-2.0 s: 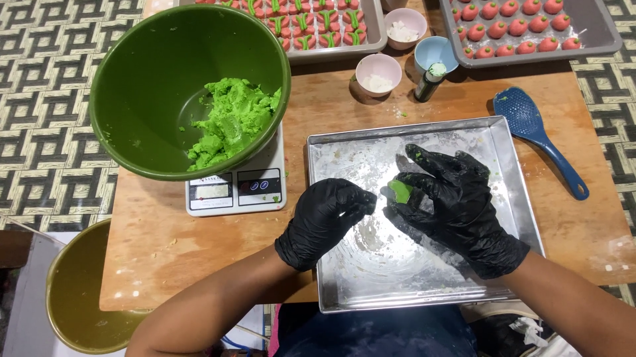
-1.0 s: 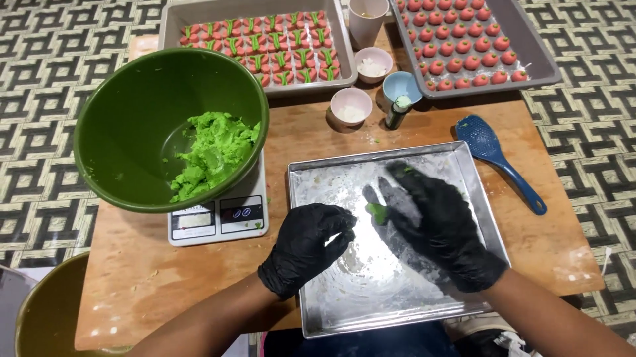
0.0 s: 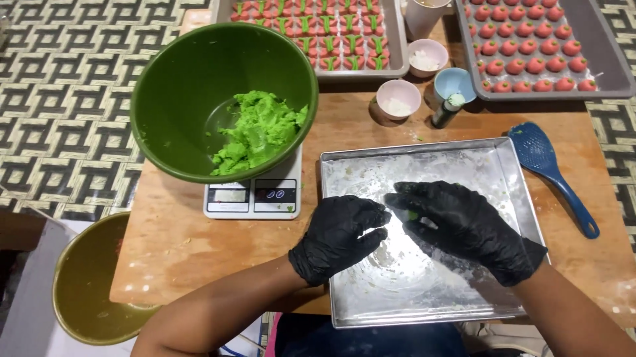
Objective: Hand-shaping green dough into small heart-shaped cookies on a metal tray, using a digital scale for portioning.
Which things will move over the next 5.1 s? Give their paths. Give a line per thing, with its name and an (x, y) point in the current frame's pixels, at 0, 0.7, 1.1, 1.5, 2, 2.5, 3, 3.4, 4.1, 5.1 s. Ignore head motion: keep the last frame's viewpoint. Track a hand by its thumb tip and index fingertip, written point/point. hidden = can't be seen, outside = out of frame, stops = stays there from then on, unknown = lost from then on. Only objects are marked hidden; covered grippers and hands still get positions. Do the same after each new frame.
green dough heart: (411, 214) (415, 209) (409, 214) (408, 214) (408, 215) (410, 215) (410, 215) (412, 209) (410, 203) (413, 195)
heart-shaped metal cookie cutter: (411, 216) (415, 211) (409, 216) (408, 216) (408, 217) (410, 217) (410, 216) (412, 211) (409, 205) (412, 196)
right hand: (404, 222)/(390, 204) (401, 217)/(394, 188) (395, 228)/(389, 203) (394, 229)/(387, 203) (394, 228)/(384, 200) (396, 228)/(387, 200) (398, 228)/(391, 201) (407, 204)/(394, 189) (422, 191)/(388, 185) (412, 187)/(399, 173)

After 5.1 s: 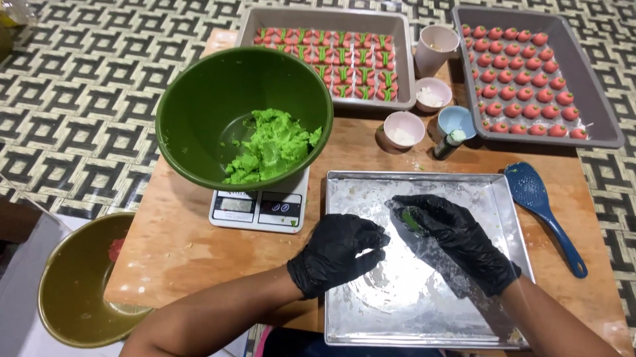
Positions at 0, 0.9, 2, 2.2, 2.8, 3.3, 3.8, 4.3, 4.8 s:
green dough heart: (410, 220) (406, 220) (406, 231) (407, 235) (400, 238) (388, 238) (386, 234) (385, 229) (384, 236)
heart-shaped metal cookie cutter: (409, 221) (406, 222) (406, 233) (407, 237) (399, 239) (386, 240) (382, 234) (382, 229) (384, 238)
left hand: (386, 247)/(381, 244) (380, 249)/(378, 241) (384, 247)/(382, 242) (387, 247)/(381, 242) (388, 260)/(387, 217) (391, 259)/(385, 230) (389, 245)/(386, 213) (394, 237)/(393, 208) (384, 247)/(384, 221)
right hand: (409, 212)/(398, 198) (402, 228)/(401, 208) (404, 238)/(392, 213) (402, 247)/(397, 219) (392, 253)/(398, 225) (384, 256)/(385, 221) (394, 245)/(391, 217) (388, 237)/(383, 212) (379, 234)/(372, 212)

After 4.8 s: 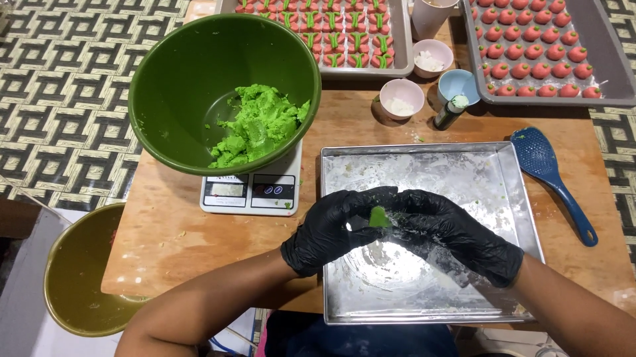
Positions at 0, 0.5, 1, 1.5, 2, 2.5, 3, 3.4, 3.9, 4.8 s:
green dough heart: (379, 218) (383, 223) (400, 216) stops
heart-shaped metal cookie cutter: (379, 219) (381, 224) (402, 217) stops
left hand: (380, 229)/(378, 202) (390, 241)/(386, 190) (381, 244)/(381, 196) (381, 244)/(380, 200) stops
right hand: (372, 217)/(365, 193) (395, 221)/(388, 207) (399, 253)/(396, 195) (389, 253)/(389, 200) (393, 254)/(399, 191) (390, 255)/(385, 207) (391, 259)/(388, 201) (396, 255)/(390, 203) stops

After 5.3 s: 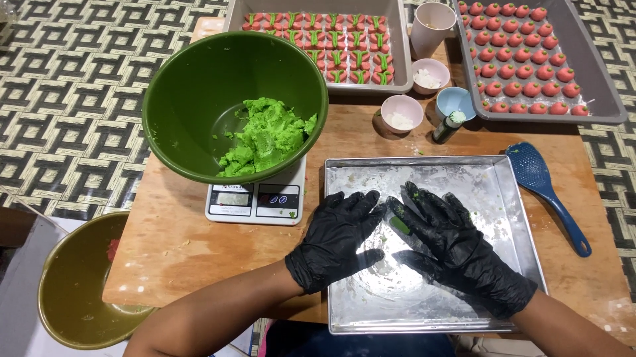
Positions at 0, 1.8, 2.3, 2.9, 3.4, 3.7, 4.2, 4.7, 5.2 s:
green dough heart: (399, 225) (399, 225) (399, 225) (406, 212) (418, 216) (418, 216) (418, 216) (416, 220) (422, 223)
heart-shaped metal cookie cutter: (399, 227) (399, 227) (399, 227) (399, 227) (399, 227) (399, 227) (399, 227) (414, 226) (419, 231)
left hand: (382, 252)/(384, 208) (394, 242)/(401, 200) (391, 249)/(400, 203) (392, 249)/(396, 208) (397, 244)/(400, 201) (405, 274)/(396, 207) (383, 249)/(397, 214) (371, 219)/(375, 208) (390, 241)/(393, 203)
right hand: (399, 256)/(391, 211) (274, 271)/(277, 241) (444, 216)/(435, 193) (408, 256)/(400, 197) (415, 253)/(423, 191) (420, 242)/(432, 187) (429, 226)/(424, 191) (419, 231)/(411, 208) (424, 236)/(427, 219)

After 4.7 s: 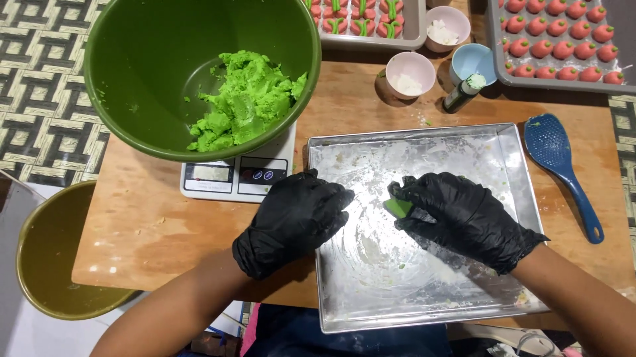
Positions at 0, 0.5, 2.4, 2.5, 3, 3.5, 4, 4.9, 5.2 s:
green dough heart: (399, 207) (404, 214) (380, 214) (380, 212) (378, 215) (378, 219) (373, 210) stops
heart-shaped metal cookie cutter: (399, 209) (404, 216) (380, 216) (380, 214) (378, 217) (378, 221) (373, 212) stops
left hand: (347, 208)/(352, 196) (367, 233)/(372, 192) (380, 222)/(388, 186) (381, 221)/(386, 184) (390, 229)/(394, 195) (390, 232)/(396, 203) (382, 227)/(387, 185) (384, 221)/(386, 185) (386, 223)/(389, 186)
right hand: (400, 220)/(395, 195) (404, 228)/(410, 209) (389, 216)/(358, 205) (388, 218)/(359, 207) (412, 202)/(366, 204) (400, 214)/(363, 205) (398, 201)/(351, 201) (406, 187)/(364, 200) (405, 189)/(361, 201)

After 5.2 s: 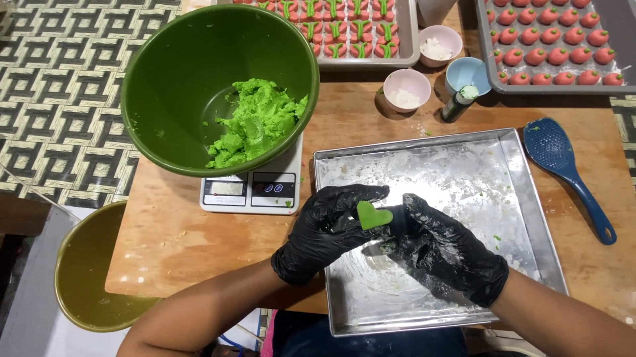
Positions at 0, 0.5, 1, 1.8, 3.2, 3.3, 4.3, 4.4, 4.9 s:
green dough heart: (373, 216) (374, 222) (381, 231) (376, 225) (379, 222) (379, 222) (374, 220) (375, 221) (391, 192)
heart-shaped metal cookie cutter: (373, 218) (374, 224) (381, 232) (376, 227) (378, 223) (378, 223) (362, 212) (353, 205) (340, 191)
left hand: (385, 230)/(386, 196) (388, 235)/(390, 202) (384, 236)/(389, 208) (389, 235)/(392, 205) (368, 215)/(382, 203) (363, 211)/(384, 198) (383, 247)/(364, 180) (379, 242)/(358, 176) (358, 203)/(346, 171)
right hand: (405, 199)/(364, 212) (409, 203)/(370, 219) (402, 215)/(368, 211) (407, 206)/(369, 210) (406, 204)/(375, 210) (406, 201)/(379, 209) (404, 217)/(376, 212) (398, 211)/(373, 198) (406, 193)/(392, 164)

